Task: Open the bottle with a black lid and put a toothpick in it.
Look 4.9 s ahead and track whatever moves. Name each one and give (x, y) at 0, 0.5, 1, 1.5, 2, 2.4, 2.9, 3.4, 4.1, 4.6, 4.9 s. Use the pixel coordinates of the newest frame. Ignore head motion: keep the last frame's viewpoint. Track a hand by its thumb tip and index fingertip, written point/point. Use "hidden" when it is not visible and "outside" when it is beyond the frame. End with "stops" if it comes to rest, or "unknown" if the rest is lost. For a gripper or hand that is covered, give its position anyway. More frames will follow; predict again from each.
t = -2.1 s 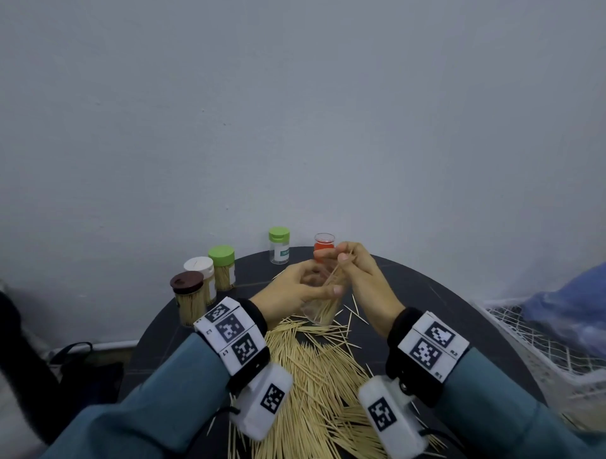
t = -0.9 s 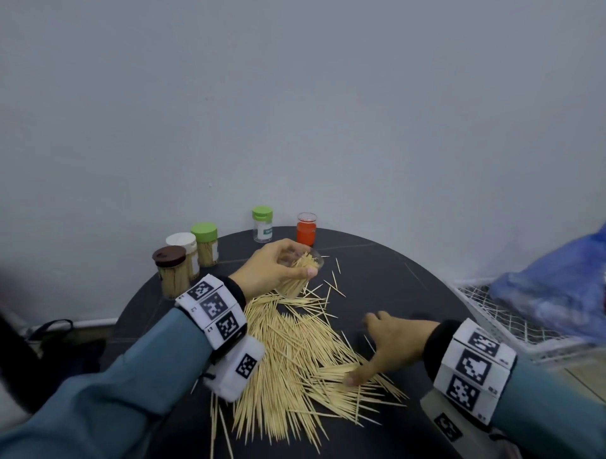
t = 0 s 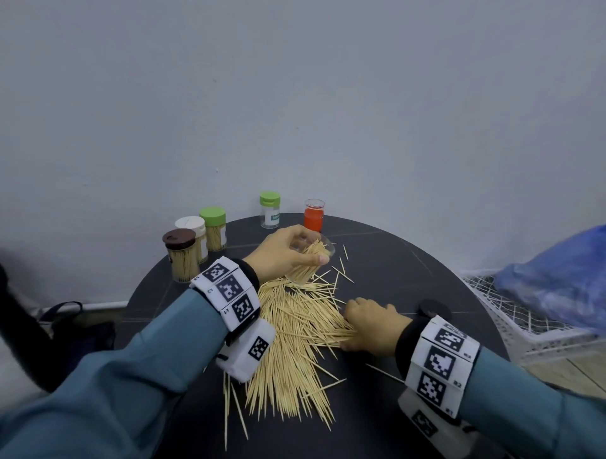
clear plastic toothpick bottle: (311, 259) (307, 257) (301, 248) (294, 258) (298, 261) (296, 259) (295, 256) (293, 248) (288, 241) (283, 237) (281, 233)
bunch of toothpicks: hidden (335, 318) (341, 287) (338, 223) (317, 220) (309, 233) (305, 240) hidden hidden hidden hidden
left hand: (329, 256)/(322, 236) (323, 253)/(318, 234) (319, 239)/(312, 221) (314, 251)/(305, 234) (317, 249)/(308, 239) (314, 246)/(308, 231) (315, 246)/(307, 231) (312, 248)/(302, 224) (307, 258)/(300, 224) (302, 256)/(295, 223) (299, 252)/(287, 219)
right hand: (336, 341)/(345, 310) (344, 319)/(341, 309) (348, 299)/(348, 311) (329, 221)/(324, 224) (315, 206)/(301, 206) (311, 216)/(295, 220) (319, 209)/(300, 224) (306, 227)/(307, 222) (294, 232)/(298, 227) (296, 235)/(298, 230) (310, 251)/(309, 243)

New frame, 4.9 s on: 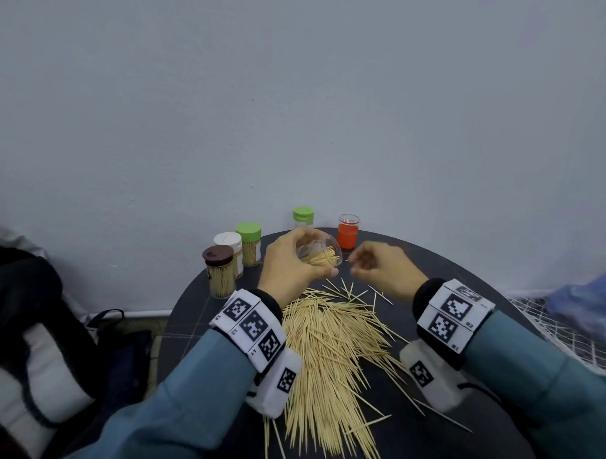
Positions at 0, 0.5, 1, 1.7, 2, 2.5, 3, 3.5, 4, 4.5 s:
clear plastic toothpick bottle: (320, 253) (320, 252) (323, 255) (322, 256) (322, 257) (324, 263) (330, 286) stops
bunch of toothpicks: hidden hidden hidden (358, 310) (357, 293) (365, 265) (361, 233) (345, 244) (339, 264) (340, 265)
left hand: (338, 273)/(326, 239) (337, 270)/(325, 237) (340, 272)/(329, 240) (340, 272)/(329, 240) (340, 274)/(328, 242) (341, 279)/(330, 247) (351, 281)/(336, 262) (348, 273)/(336, 258) (351, 274)/(338, 257) (352, 275)/(339, 254)
right hand: (349, 271)/(347, 262) (340, 330)/(345, 302) (343, 324)/(354, 309) (345, 295)/(346, 308) (348, 284)/(344, 288) (362, 254)/(359, 253) (364, 212)/(357, 212) (340, 240)/(326, 240) (348, 237)/(333, 249) (352, 236)/(327, 239)

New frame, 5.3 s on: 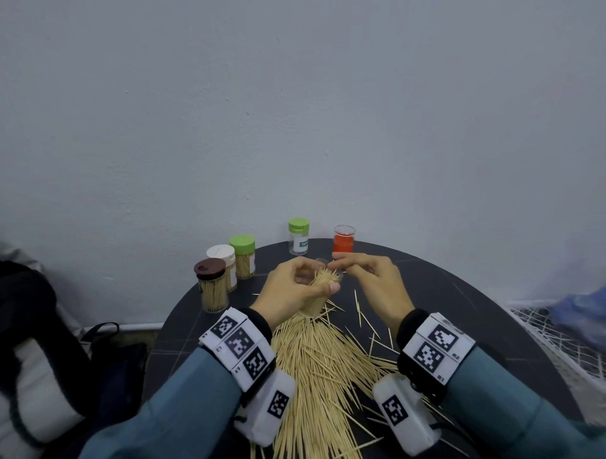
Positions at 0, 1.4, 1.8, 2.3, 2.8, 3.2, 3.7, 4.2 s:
bunch of toothpicks: hidden hidden hidden hidden hidden (342, 335) (350, 306) (373, 244)
left hand: (338, 282)/(323, 264) (348, 296)/(332, 272) (342, 288)/(326, 265) (339, 285)/(323, 261) (331, 284)/(315, 261) (331, 285)/(315, 261) (337, 289)/(319, 265) (339, 294)/(324, 270)
right hand: (347, 265)/(326, 264) (429, 400)/(426, 373) (385, 367)/(385, 360) (347, 355)/(353, 347) (332, 336)/(340, 331) (336, 331)/(337, 327) (347, 307)/(337, 307) (365, 241)/(357, 245)

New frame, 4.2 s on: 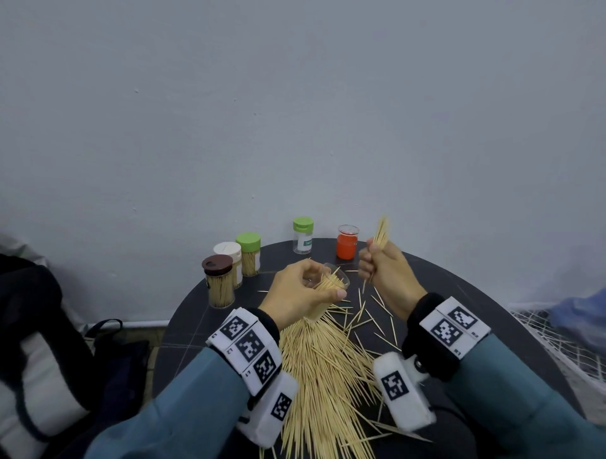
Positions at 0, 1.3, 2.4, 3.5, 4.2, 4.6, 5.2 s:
clear plastic toothpick bottle: (326, 291) (337, 298) (324, 290) (286, 257) (282, 271) (295, 272) (302, 272)
bunch of toothpicks: (379, 241) (348, 282) hidden hidden hidden hidden hidden
left hand: (345, 290)/(330, 267) (361, 295)/(346, 277) (347, 298)/(327, 268) (304, 254)/(285, 237) (300, 268)/(284, 247) (313, 270)/(296, 248) (319, 270)/(304, 248)
right hand: (371, 239)/(364, 242) (356, 249)/(341, 254) (339, 271)/(336, 273) (335, 288)/(340, 279) (317, 319)/(327, 305) (320, 320)/(327, 306) (329, 306)/(333, 311)

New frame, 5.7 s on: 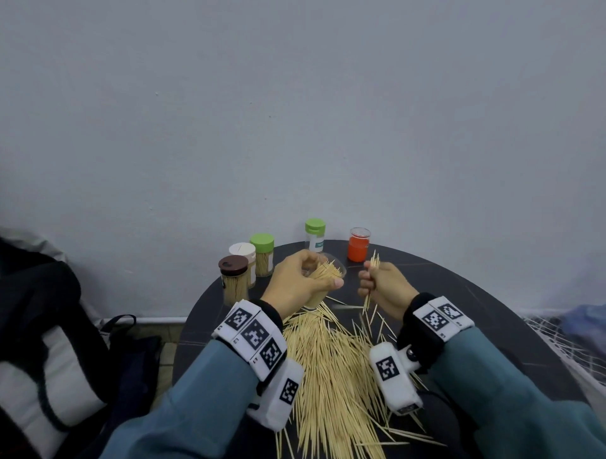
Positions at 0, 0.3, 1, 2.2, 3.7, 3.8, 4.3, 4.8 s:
clear plastic toothpick bottle: (324, 279) (337, 287) (336, 280) (326, 273) (330, 280) (330, 281) (346, 296) (346, 291)
bunch of toothpicks: (371, 279) (387, 227) (343, 259) hidden hidden hidden hidden hidden
bunch of toothpicks: hidden hidden hidden hidden (382, 311) (385, 299) (387, 229) (364, 252)
left hand: (343, 279)/(328, 257) (358, 289)/(342, 265) (352, 269)/(340, 253) (341, 267)/(325, 250) (350, 279)/(334, 260) (350, 280)/(335, 261) (367, 297)/(355, 275) (365, 277)/(356, 263)
right hand: (370, 267)/(365, 262) (391, 207)/(385, 208) (349, 233)/(334, 245) (348, 336)/(370, 342) (375, 301)/(372, 300) (380, 289)/(379, 288) (386, 214)/(382, 214) (360, 247)/(340, 251)

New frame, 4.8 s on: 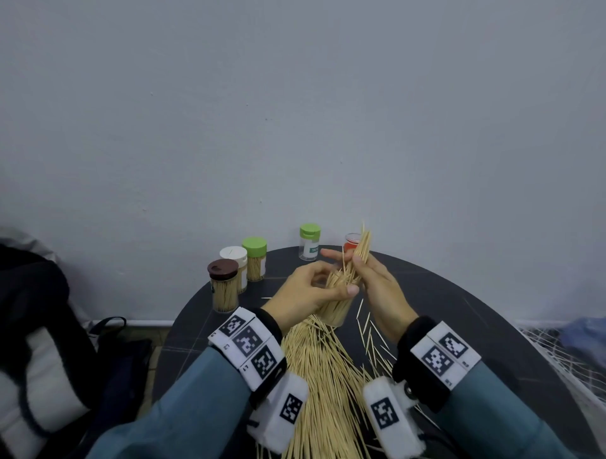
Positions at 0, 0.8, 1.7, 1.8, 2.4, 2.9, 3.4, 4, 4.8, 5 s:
clear plastic toothpick bottle: (336, 299) (341, 308) (322, 299) (321, 295) (325, 291) (318, 290) (262, 257) (216, 244) (219, 260) (221, 261)
bunch of toothpicks: (356, 259) (359, 279) hidden hidden hidden hidden hidden hidden hidden hidden
left hand: (356, 285)/(348, 270) (359, 295)/(355, 281) (343, 292)/(334, 273) (342, 289)/(330, 268) (347, 302)/(337, 271) (339, 298)/(329, 268) (277, 257)/(265, 235) (234, 244)/(220, 227) (237, 258)/(223, 235) (238, 261)/(225, 237)
right hand: (352, 254)/(331, 257) (366, 242)/(338, 246) (338, 273)/(329, 255) (340, 274)/(337, 262) (337, 279)/(338, 275) (335, 276)/(331, 272) (303, 283)/(291, 271) (301, 279)/(295, 274) (271, 325)/(258, 307) (260, 349)/(249, 324)

